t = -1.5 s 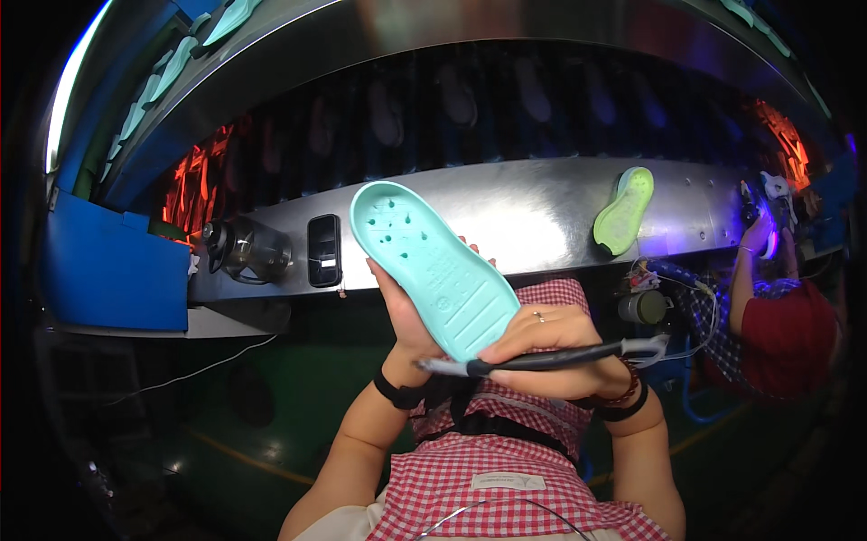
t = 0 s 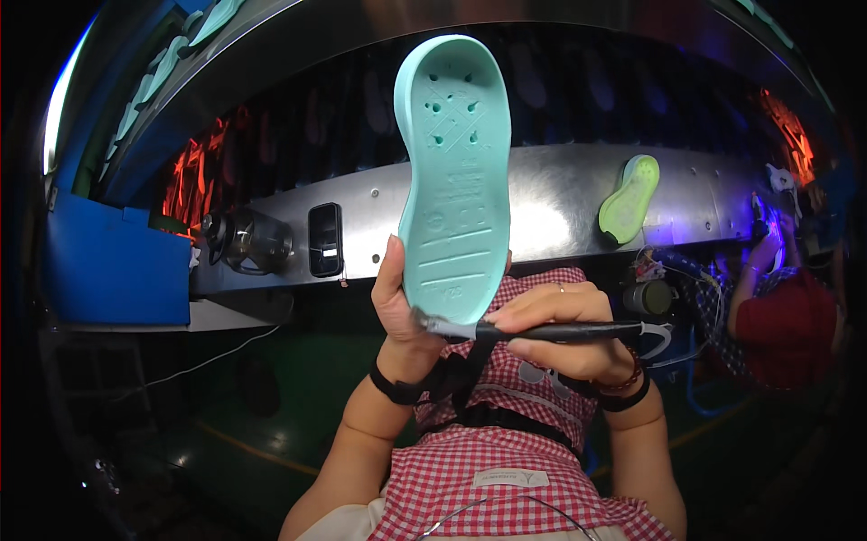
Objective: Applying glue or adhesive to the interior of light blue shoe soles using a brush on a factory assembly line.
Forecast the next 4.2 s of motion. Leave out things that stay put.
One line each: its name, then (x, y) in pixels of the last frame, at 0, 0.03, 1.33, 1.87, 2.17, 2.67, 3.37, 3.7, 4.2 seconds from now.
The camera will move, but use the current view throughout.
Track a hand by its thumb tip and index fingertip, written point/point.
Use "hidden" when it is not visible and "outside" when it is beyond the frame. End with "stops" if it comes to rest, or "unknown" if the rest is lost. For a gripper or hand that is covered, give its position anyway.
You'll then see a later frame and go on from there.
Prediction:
light blue shoe sole: (454, 183) (455, 183) (499, 299) (483, 287) (515, 268) (507, 252) (485, 246) (486, 246) (482, 259)
black-handled glue brush with tube: (528, 330) (531, 332) (562, 350) (584, 319) (550, 296) (548, 255) (553, 274) (557, 216) (509, 254)
left hand: (381, 235)/(452, 199) (382, 235)/(451, 199) (469, 286)/(492, 290) (438, 271)/(464, 279) (464, 266)/(491, 267) (472, 269)/(489, 251) (440, 248)/(483, 246) (446, 250)/(484, 245) (465, 259)/(487, 251)
right hand: (515, 347)/(502, 324) (519, 343)/(507, 318) (570, 353)/(546, 351) (578, 334)/(561, 319) (528, 311)/(518, 302) (522, 255)/(518, 259) (556, 266)/(539, 259) (543, 213)/(540, 200) (503, 259)/(501, 227)

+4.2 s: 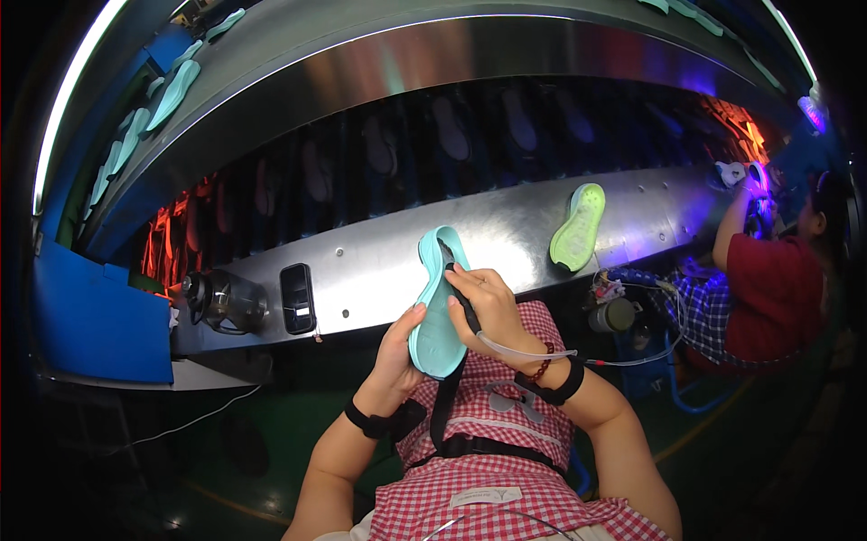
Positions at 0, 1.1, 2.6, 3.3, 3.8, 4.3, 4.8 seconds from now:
light blue shoe sole: (438, 304) (427, 288) (405, 289) (215, 56) stops
black-handled glue brush with tube: (462, 298) (506, 246) (515, 278) (578, 259) (570, 272) (570, 241) (495, 276)
light blue shoe sole: hidden hidden hidden outside outside (334, 59) (436, 303)
left hand: (422, 306)/(443, 297) (378, 307)/(413, 298) (363, 303)/(398, 294) outside/(307, 0) (357, 20)/outside (285, 138)/(314, 122) (374, 290)/(441, 271)
right hand: (457, 303)/(452, 274) (516, 236)/(496, 231) (565, 256)/(527, 263) (581, 265)/(581, 250) (573, 272)/(572, 263) (573, 241)/(568, 231) (493, 279)/(488, 266)

